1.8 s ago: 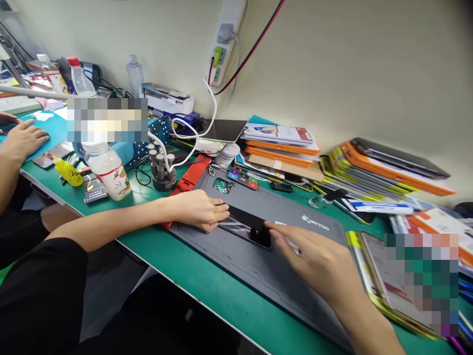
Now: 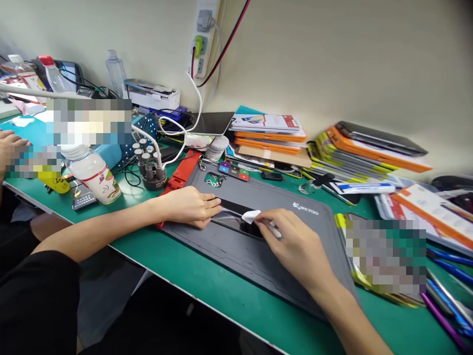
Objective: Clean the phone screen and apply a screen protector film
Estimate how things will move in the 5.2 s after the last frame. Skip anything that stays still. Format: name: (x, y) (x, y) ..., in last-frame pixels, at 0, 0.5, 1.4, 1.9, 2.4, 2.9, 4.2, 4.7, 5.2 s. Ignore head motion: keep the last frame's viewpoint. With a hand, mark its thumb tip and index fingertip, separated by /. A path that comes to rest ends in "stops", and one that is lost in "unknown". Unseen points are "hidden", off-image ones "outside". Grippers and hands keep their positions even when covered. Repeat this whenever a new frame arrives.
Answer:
white cleaning wipe: (256, 218) (238, 228) (240, 232) (243, 231) (242, 233) (241, 231) (216, 215) (223, 227) (216, 226)
left hand: (207, 219)/(217, 213) (207, 221)/(214, 217) (207, 219)/(215, 214) (208, 218)/(217, 212) (208, 218)/(217, 213) (205, 192)/(212, 190) (202, 194)/(199, 195) stops
right hand: (259, 224)/(254, 224) (250, 233)/(239, 218) (249, 235)/(242, 237) (251, 235)/(246, 238) (252, 235)/(244, 239) (251, 236)/(241, 238) (221, 237)/(215, 216) (227, 249)/(221, 227) (220, 242)/(213, 224)

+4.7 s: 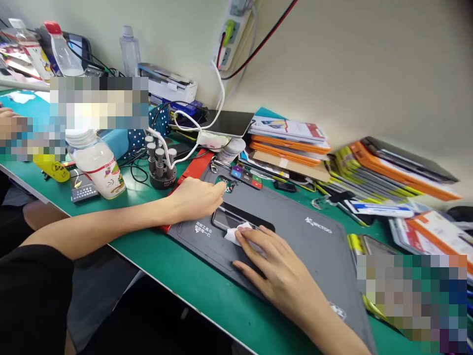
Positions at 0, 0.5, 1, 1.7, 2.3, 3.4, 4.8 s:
white cleaning wipe: (236, 234) (228, 232) (225, 224) (220, 208) (212, 219) (215, 217) (274, 241)
left hand: (217, 196)/(214, 196) (215, 195)/(213, 195) (214, 192)/(210, 193) (215, 195)/(212, 194) (215, 194)/(212, 193) (214, 192)/(211, 193) (229, 195)/(230, 192)
right hand: (238, 257)/(234, 234) (232, 250)/(226, 229) (227, 245)/(218, 228) (218, 221)/(211, 210) (220, 235)/(208, 217) (219, 231)/(211, 218) (279, 259)/(270, 241)

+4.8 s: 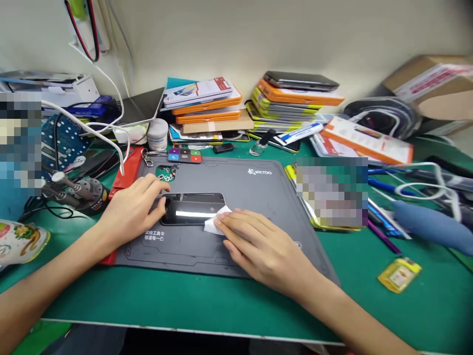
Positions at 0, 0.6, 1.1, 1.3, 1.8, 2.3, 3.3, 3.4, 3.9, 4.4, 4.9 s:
white cleaning wipe: (217, 222) (222, 222) (211, 219) (202, 212) (209, 224) (202, 225) (210, 227) (211, 227) (223, 239) (234, 222) (227, 199)
left hand: (161, 197)/(164, 191) (159, 195)/(143, 215) (159, 197)/(149, 215) (154, 196)/(147, 209) (153, 193)/(146, 203) (154, 192)/(147, 202) (160, 202)/(155, 212) (160, 202)/(155, 213) (160, 201)/(153, 214) stops
right hand: (227, 237)/(213, 224) (238, 238)/(220, 216) (227, 229)/(209, 217) (214, 225)/(199, 216) (221, 237)/(207, 223) (210, 239)/(202, 225) unknown

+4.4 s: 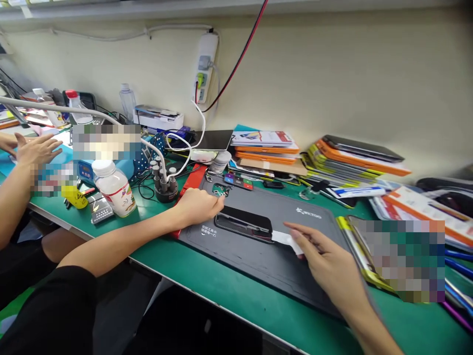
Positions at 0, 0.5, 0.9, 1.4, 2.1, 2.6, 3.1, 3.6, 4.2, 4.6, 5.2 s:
white cleaning wipe: (287, 241) (285, 217) (270, 238) (269, 240) (279, 225) (272, 221) (265, 223) (258, 217) (258, 212) stops
right hand: (293, 230)/(286, 227) (293, 226)/(286, 212) (290, 250)/(270, 229) (285, 253)/(270, 230) (287, 224)/(282, 211) (284, 232)/(275, 227) (277, 247)/(267, 223) (267, 237)/(256, 216) (252, 234)/(255, 210) (249, 236)/(250, 212) (245, 235)/(249, 209)

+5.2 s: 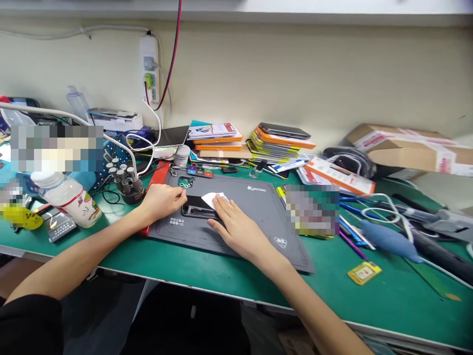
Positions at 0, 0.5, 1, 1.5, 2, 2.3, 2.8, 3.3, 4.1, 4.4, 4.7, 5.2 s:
white cleaning wipe: (214, 200) (215, 197) (213, 196) (213, 196) (218, 200) (222, 216) (238, 213) (249, 208) (247, 201) (234, 207) (227, 226) (221, 211)
right hand: (207, 222)/(209, 198) (210, 219)/(213, 198) (211, 216)/(210, 196) (212, 215)/(211, 196) (215, 221)/(217, 201) (217, 242)/(221, 211) (247, 211)/(235, 211) (243, 193)/(241, 193) (244, 184)/(243, 182) (238, 194)/(233, 193) (240, 199)/(230, 202) (225, 229)/(217, 207)

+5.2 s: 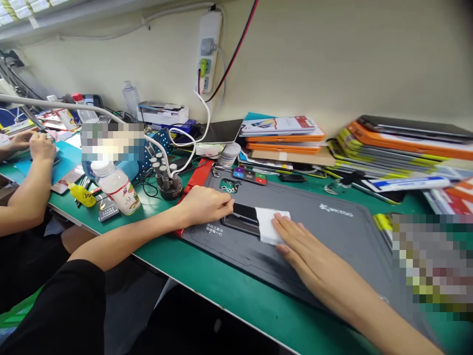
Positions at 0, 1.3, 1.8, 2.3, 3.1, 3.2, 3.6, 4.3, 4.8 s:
white cleaning wipe: (272, 225) (276, 216) (279, 218) (313, 214) (327, 217) stops
left hand: (230, 201)/(217, 209) (231, 195)/(215, 201) (239, 222)/(245, 203) (238, 223)/(243, 205) (241, 225)/(245, 215) (241, 224)/(246, 216) (240, 224)/(243, 216) (241, 225)/(244, 215) (232, 224)/(244, 214)
right hand: (275, 248)/(267, 219) (260, 241)/(271, 209) (279, 241)/(273, 214) (337, 219)/(313, 201) (300, 242)/(279, 232) (300, 243)/(278, 232) (300, 245)/(279, 233) (303, 241)/(286, 222) (299, 242)/(284, 229)

